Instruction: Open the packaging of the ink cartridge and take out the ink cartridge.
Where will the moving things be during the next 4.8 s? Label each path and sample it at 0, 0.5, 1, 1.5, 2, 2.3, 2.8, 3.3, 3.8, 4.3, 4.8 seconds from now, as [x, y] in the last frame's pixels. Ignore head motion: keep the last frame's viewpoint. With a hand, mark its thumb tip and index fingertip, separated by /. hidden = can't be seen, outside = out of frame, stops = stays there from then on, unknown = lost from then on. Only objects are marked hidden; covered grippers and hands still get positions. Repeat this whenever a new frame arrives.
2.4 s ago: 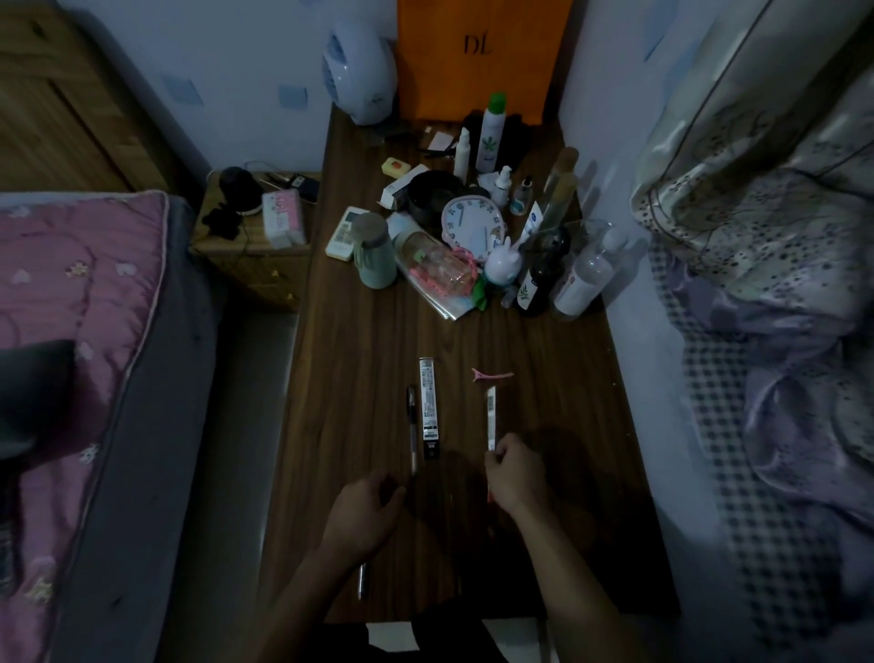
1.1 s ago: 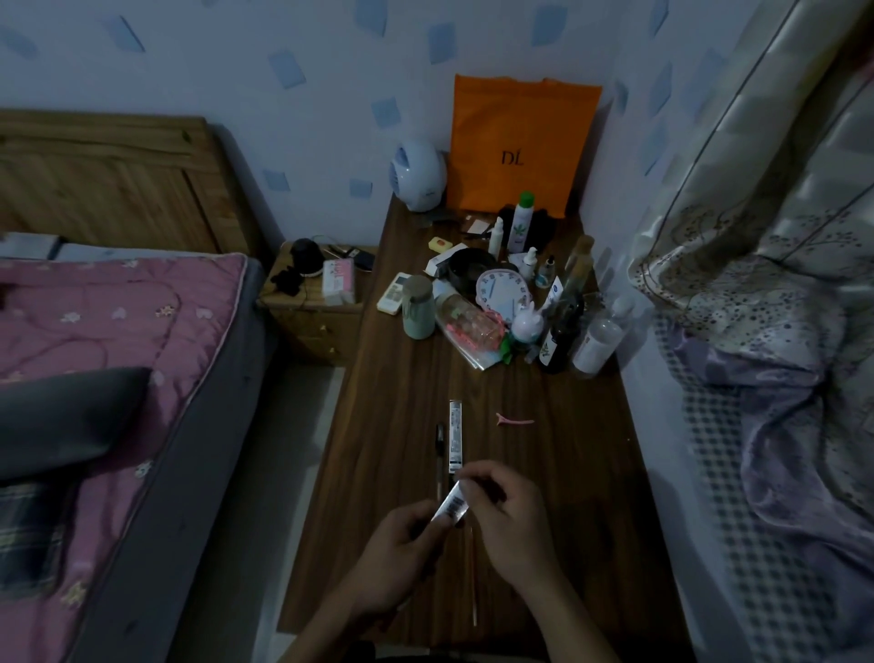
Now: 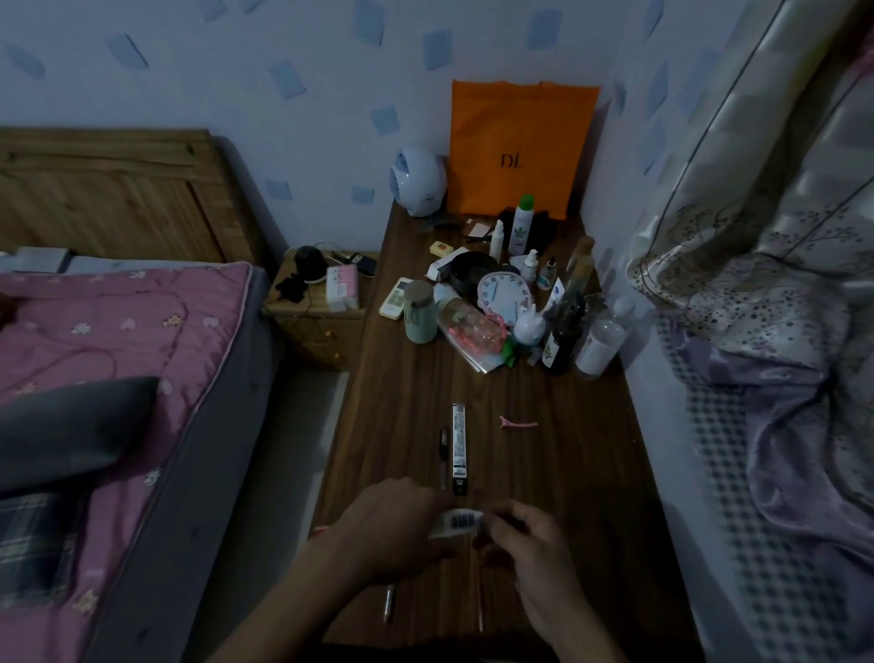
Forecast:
white and red refill wrapper: [430, 526] [384, 488] [377, 485] [439, 518] [391, 534] [357, 531] [357, 547] [338, 577] stops
new red ink refill: hidden hidden hidden [503, 511] [537, 561] [508, 569] [486, 556] [484, 567] [460, 545] [456, 549] [454, 555]
left hand: [466, 537]/[465, 509] [458, 512]/[458, 492] [451, 511]/[461, 496] [452, 523]/[453, 507] [411, 527]/[396, 544] [364, 525]/[365, 532] [360, 544]/[357, 552] [429, 538]/[432, 554] [457, 545]/[457, 571] [455, 555]/[460, 580] [460, 543]/[452, 580]
right hand: [480, 516]/[472, 514] [470, 527]/[463, 532] [477, 542]/[474, 532] [544, 507]/[533, 499] [547, 491]/[530, 495] [496, 504]/[483, 517] [482, 501]/[466, 509] [484, 500]/[475, 500] [475, 517]/[466, 525] [470, 528]/[459, 532] [489, 526]/[479, 529]

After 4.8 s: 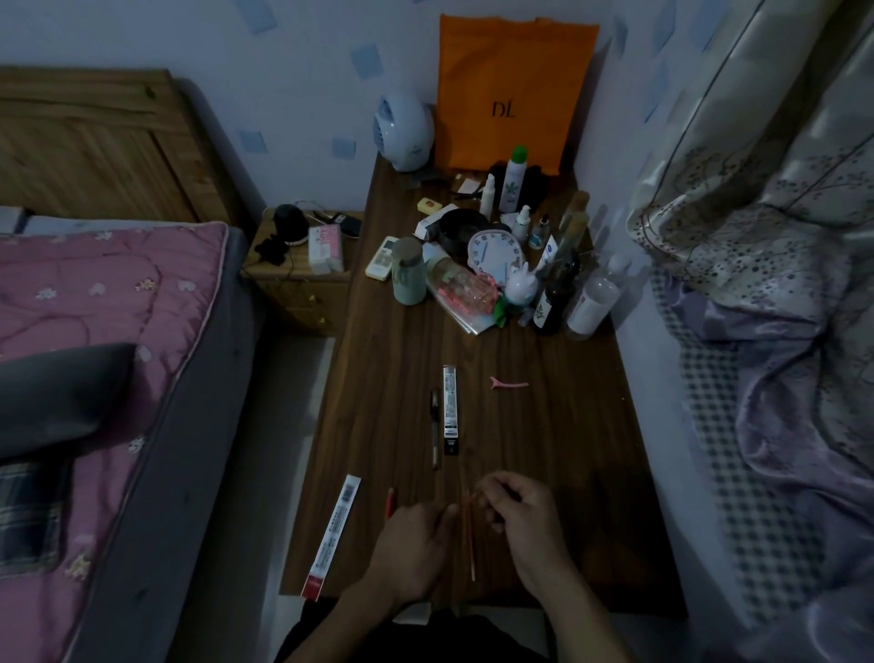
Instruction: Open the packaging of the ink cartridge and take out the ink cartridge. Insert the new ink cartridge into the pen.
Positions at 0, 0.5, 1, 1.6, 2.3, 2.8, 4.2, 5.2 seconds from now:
new red ink refill: [448, 511] [447, 503] [458, 521] [463, 522] [469, 507] [515, 483] [550, 445] [553, 444]
pen barrel with red grip: [389, 509] [389, 509] [389, 509] [389, 509] [389, 509] [385, 516] [476, 519] [480, 522]
left hand: [454, 500]/[446, 535] [445, 500]/[447, 535] [458, 509]/[457, 544] [463, 513]/[465, 552] [473, 514]/[490, 518] [404, 517]/[389, 507] [502, 502]/[489, 524] [509, 508]/[493, 533]
right hand: [483, 483]/[473, 486] [545, 492]/[544, 486] [539, 543]/[537, 539] [542, 550]/[542, 537] [477, 494]/[465, 493] [518, 450]/[501, 458] [572, 398]/[532, 431] [576, 401]/[534, 430]

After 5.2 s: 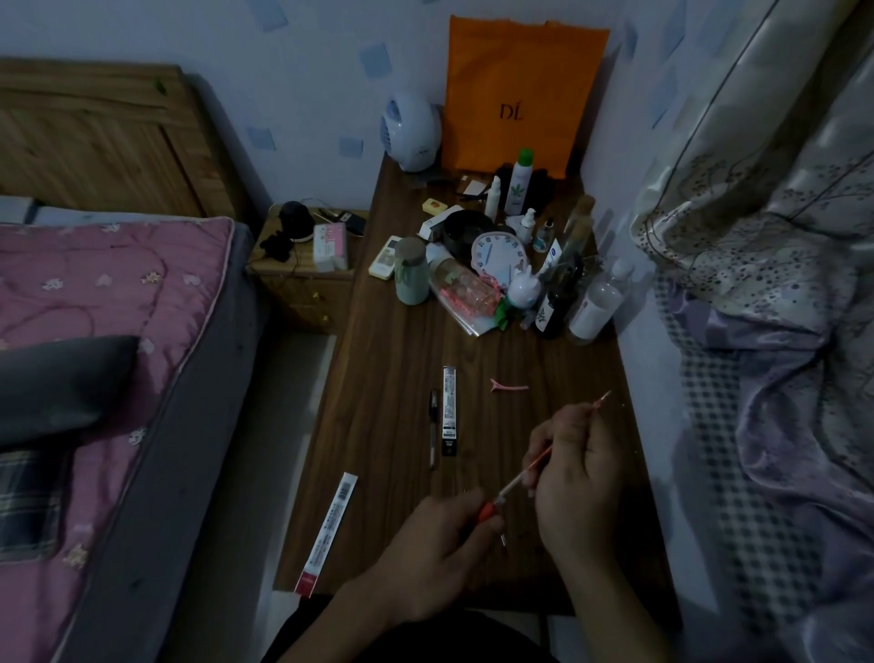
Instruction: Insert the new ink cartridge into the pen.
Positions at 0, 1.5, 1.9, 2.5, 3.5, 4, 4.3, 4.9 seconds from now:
new red ink refill: [549, 448] [476, 479] [460, 483] [456, 507] [473, 482] [474, 482] hidden hidden
pen barrel with red grip: [472, 524] [446, 512] [437, 511] [436, 530] [450, 502] stops
small metal pen tip cone: hidden hidden hidden [524, 537] [492, 473] [486, 474] [483, 477] [483, 488]
left hand: [503, 511]/[487, 536] [472, 500]/[474, 510] [460, 501]/[453, 521] [455, 523]/[446, 542] [464, 495]/[455, 517] [467, 494]/[459, 513] [468, 496]/[460, 511] [473, 500]/[462, 511]
right hand: [572, 405]/[530, 433] [472, 482]/[463, 478] [522, 482]/[514, 477] [517, 548]/[523, 527] [494, 472]/[491, 461] [489, 474]/[487, 466] [487, 475]/[484, 469] [480, 489]/[472, 479]

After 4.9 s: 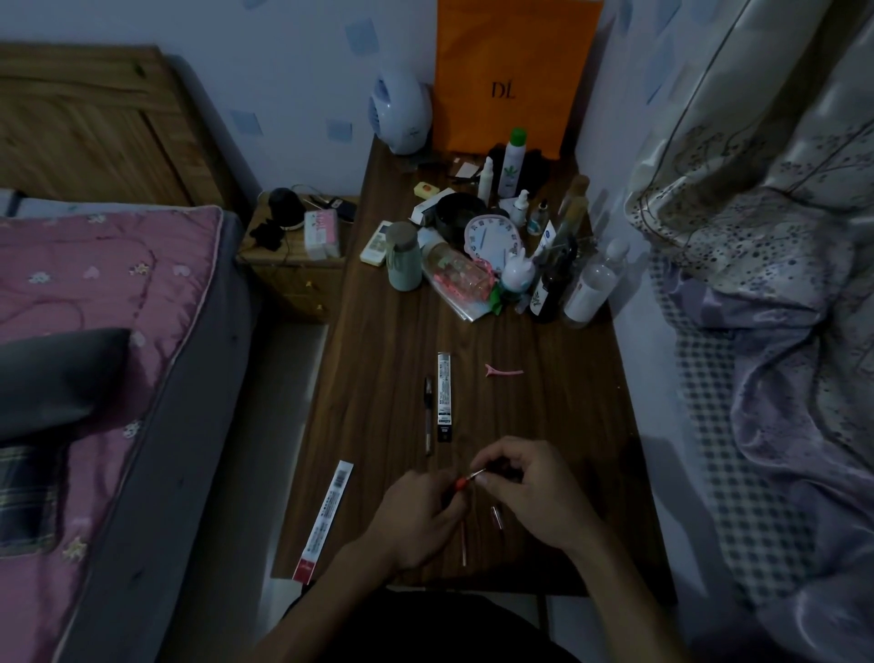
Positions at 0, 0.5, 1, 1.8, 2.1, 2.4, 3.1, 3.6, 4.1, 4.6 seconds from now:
pen barrel with red grip: [447, 492] [449, 494] [449, 497] [445, 505] [447, 501] [441, 505] [416, 514] [422, 503] [431, 501] [436, 502]
clear and red pen cap: [497, 517] [497, 517] [497, 517] [497, 517] [497, 517] [497, 517] [496, 510] [492, 478] [469, 457] [455, 481]
small metal pen tip cone: [477, 473] [474, 478] [472, 479] [473, 477] [468, 481] [462, 484] [436, 487] [444, 477] [456, 475] hidden
left hand: [467, 485]/[456, 496] [469, 485]/[459, 499] [469, 489]/[459, 504] [473, 492]/[468, 517] [469, 491]/[470, 485] [465, 494]/[459, 510] [439, 501]/[425, 534] [441, 491]/[429, 519] [449, 491]/[439, 521] [456, 494]/[445, 521]
right hand: [473, 474]/[465, 464] [470, 474]/[466, 457] [470, 474]/[465, 461] [467, 482]/[458, 475] [466, 476]/[460, 478] [464, 475]/[461, 475] [492, 509]/[498, 505] [485, 474]/[484, 471] [463, 459]/[466, 442] [453, 459]/[447, 468]

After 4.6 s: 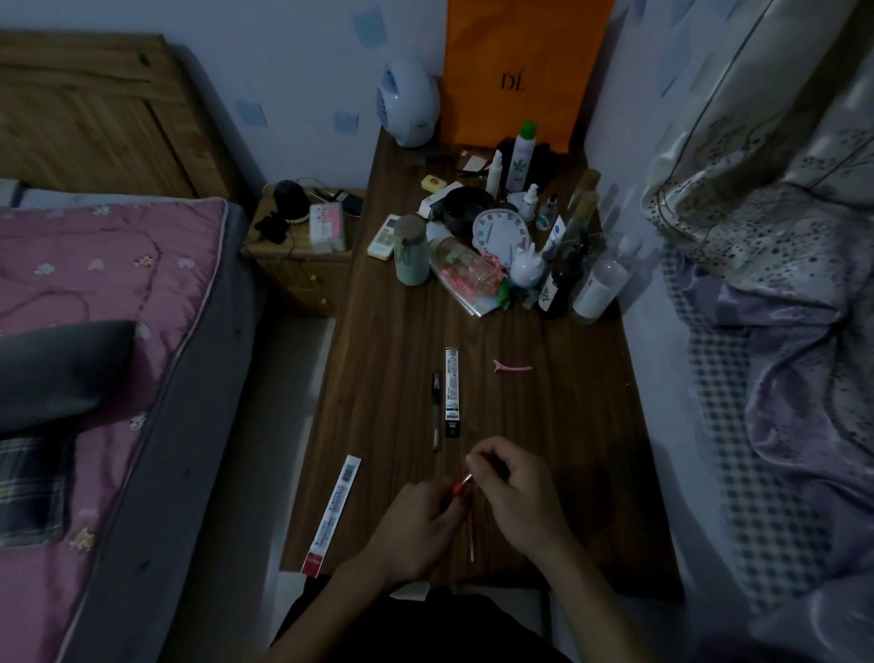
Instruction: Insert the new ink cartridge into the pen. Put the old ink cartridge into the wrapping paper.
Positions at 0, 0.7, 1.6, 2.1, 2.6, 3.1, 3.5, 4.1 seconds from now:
old red ink refill: [471, 519] [471, 519] [471, 519] [471, 519] [471, 519] [471, 519] [466, 516] [475, 480]
pen barrel with red grip: [448, 498] [448, 488] [429, 500] [419, 497] [424, 504] [429, 477] stops
clear and red pen cap: [468, 477] [461, 475] [437, 476] [416, 471] [421, 476] [428, 470] stops
left hand: [468, 490]/[457, 517] [458, 485]/[436, 505] [435, 489]/[425, 520] [419, 495]/[412, 510] [430, 509]/[413, 486] [473, 496]/[461, 494] [478, 500]/[477, 507] [488, 471]/[492, 498]
right hand: [466, 455]/[460, 464] [456, 455]/[471, 485] [539, 472]/[531, 475] [558, 534]/[557, 528] [536, 535]/[547, 526] [542, 530]/[539, 526] [541, 521]/[537, 521] [523, 453]/[523, 441]

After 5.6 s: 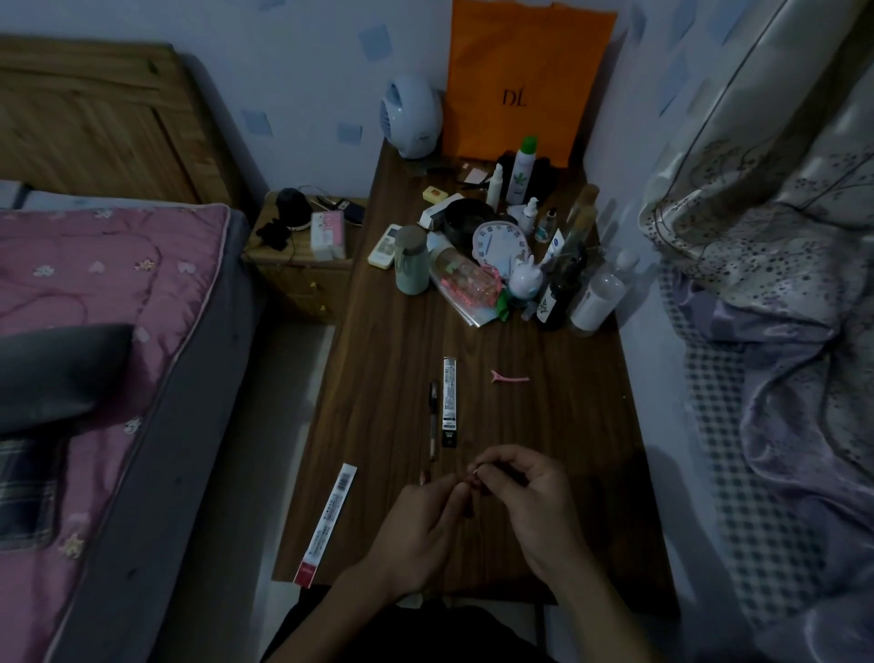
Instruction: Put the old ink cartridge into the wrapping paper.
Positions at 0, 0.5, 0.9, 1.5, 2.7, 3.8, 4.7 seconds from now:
white and red refill wrapper: [325, 525] [325, 525] [325, 525] [325, 525] [415, 492] [415, 537] [414, 522]
old red ink refill: [457, 487] [450, 483] [445, 475] [456, 467] [469, 445] [517, 451] [515, 448]
left hand: [467, 479]/[474, 507] [459, 475]/[466, 509] [440, 480]/[446, 509] [404, 484]/[401, 511] [428, 464]/[439, 482] [444, 458]/[452, 491] [451, 450]/[462, 483]
right hand: [477, 469]/[472, 460] [463, 466]/[459, 456] [469, 452]/[466, 440] [485, 426]/[471, 420] [491, 400]/[488, 392] [550, 436]/[539, 429] [562, 437]/[549, 419]

